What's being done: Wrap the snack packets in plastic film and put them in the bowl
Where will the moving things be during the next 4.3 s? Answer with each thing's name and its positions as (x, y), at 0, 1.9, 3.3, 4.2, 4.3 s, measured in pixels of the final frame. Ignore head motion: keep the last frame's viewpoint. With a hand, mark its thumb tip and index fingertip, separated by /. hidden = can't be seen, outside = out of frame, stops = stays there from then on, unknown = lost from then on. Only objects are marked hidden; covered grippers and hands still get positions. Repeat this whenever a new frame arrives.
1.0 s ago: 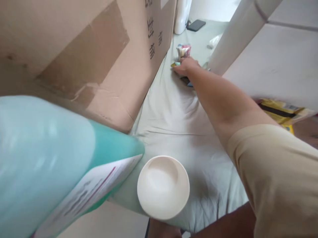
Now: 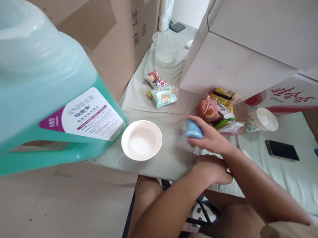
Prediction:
blue snack packet bundle: (193, 132) (240, 154) (239, 154) (242, 160) (242, 160)
clear plastic film sheet: (190, 141) (237, 155) (240, 153) (243, 159) (243, 159)
white utility knife: hidden (279, 162) (271, 162) (260, 156) (261, 156)
left hand: (229, 178)/(225, 176) (243, 150)/(228, 143) (240, 162)/(237, 149) (241, 167)/(242, 154) (240, 166)/(242, 154)
right hand: (189, 139)/(185, 118) (278, 170)/(267, 166) (277, 170)/(281, 166) (269, 153)/(264, 153) (270, 153)/(267, 154)

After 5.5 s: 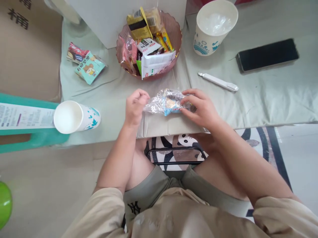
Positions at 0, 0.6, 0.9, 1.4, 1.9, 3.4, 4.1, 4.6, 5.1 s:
blue snack packet bundle: (171, 103) (172, 103) (173, 104) (172, 106) (170, 108) (145, 43) stops
clear plastic film sheet: (163, 102) (175, 104) (171, 103) (169, 113) (166, 110) (162, 115) (172, 107) (172, 105) (183, 103)
left hand: (147, 97)/(147, 101) (148, 104)/(150, 99) (151, 106)/(152, 107) (153, 127)/(153, 126) (149, 110)/(145, 95) (140, 114)/(137, 99) (155, 135)/(162, 127) (138, 109)/(136, 106) (130, 100)/(133, 101)
right hand: (180, 110)/(180, 107) (210, 98)/(209, 87) (190, 102)/(186, 96) (192, 121)/(188, 121) (170, 119)/(166, 98) (150, 118)/(148, 102) (183, 123)/(176, 124) (205, 115)/(206, 116) (220, 115)/(222, 118)

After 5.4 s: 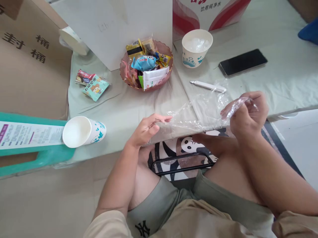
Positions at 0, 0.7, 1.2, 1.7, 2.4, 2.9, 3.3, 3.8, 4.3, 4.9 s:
clear plastic film sheet: (199, 114) (191, 110) (195, 109) (189, 105) (187, 110) (187, 116) (190, 121) (179, 116) (183, 134) (168, 119)
left hand: (158, 123)/(164, 125) (158, 96)/(157, 94) (165, 107)/(162, 110) (152, 95)/(149, 100) (145, 104)/(143, 109) (150, 112)/(143, 110) (157, 127)/(159, 133) (145, 113)/(143, 122) (112, 174)/(123, 164) (135, 121)/(135, 128)
right hand: (233, 102)/(238, 103) (227, 107)/(232, 107) (229, 98)/(233, 99) (236, 91)/(232, 98) (227, 91)/(227, 97) (225, 93)/(227, 99) (224, 100)/(224, 104) (218, 97)/(218, 103) (277, 123)/(260, 117) (202, 103)/(203, 106)

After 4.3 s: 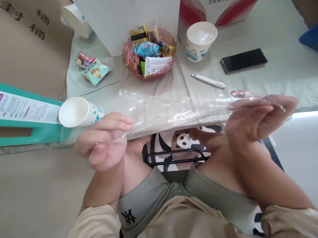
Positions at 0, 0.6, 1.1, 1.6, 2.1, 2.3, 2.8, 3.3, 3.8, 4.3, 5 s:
clear plastic film sheet: (176, 111) (165, 107) (165, 106) (166, 106) (166, 106) (163, 115) (168, 121) (171, 101) (171, 100) (172, 109) (166, 94)
left hand: (105, 138)/(116, 137) (133, 106)/(132, 113) (133, 108)/(134, 114) (136, 107)/(134, 109) (145, 102)/(141, 90) (152, 110)/(148, 96) (147, 106)/(145, 89) (160, 95)/(169, 95) (161, 97)/(164, 89) (161, 105)/(165, 103) (159, 93)/(160, 87)
right hand: (264, 106)/(250, 104) (200, 94)/(200, 98) (199, 95)/(201, 90) (194, 97)/(195, 86) (190, 101)/(185, 86) (171, 110)/(163, 87) (170, 109)/(167, 110) (174, 93)/(174, 95) (178, 96)/(173, 89) (182, 92)/(182, 97) (172, 92)/(175, 90)

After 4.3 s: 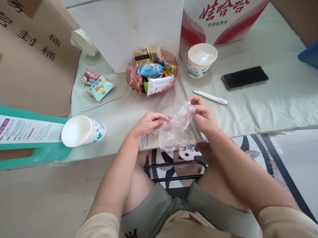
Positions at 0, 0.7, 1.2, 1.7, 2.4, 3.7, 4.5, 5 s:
clear plastic film sheet: (176, 128) (170, 113) (173, 114) (177, 110) (184, 103) hidden hidden hidden
film-wrapped green and yellow snack bundle: (100, 89) (100, 89) (100, 89) (100, 89) (100, 89) (100, 89) (100, 89) (101, 101)
left hand: (165, 124)/(169, 121) (164, 115)/(164, 106) (165, 113)/(167, 109) (169, 113)/(169, 104) (184, 106)/(184, 105) (218, 39)/(221, 40) unknown
right hand: (186, 112)/(186, 116) (176, 113)/(179, 109) (183, 111)/(179, 107) (183, 112)/(186, 104) (185, 107)/(189, 98) (207, 91)/(203, 87) (103, 111)/(95, 108) (106, 103)/(99, 99)

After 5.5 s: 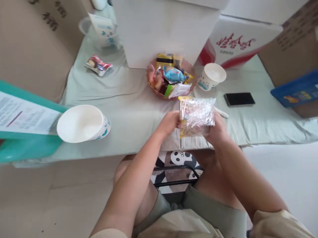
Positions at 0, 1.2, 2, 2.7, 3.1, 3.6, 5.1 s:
white utility knife: (221, 112) (196, 115) (206, 121) (227, 117) stops
film-wrapped green and yellow snack bundle: (197, 116) (177, 110) (181, 116) (184, 122) (185, 124) (185, 124) (187, 129)
left hand: (184, 106)/(191, 116) (176, 119)/(176, 113) unknown
right hand: (200, 118)/(194, 111) (197, 118)/(191, 124) (204, 124)/(200, 125) (200, 123)/(194, 112) (195, 125)/(186, 115) (204, 123)/(200, 120) (204, 138)/(201, 140)

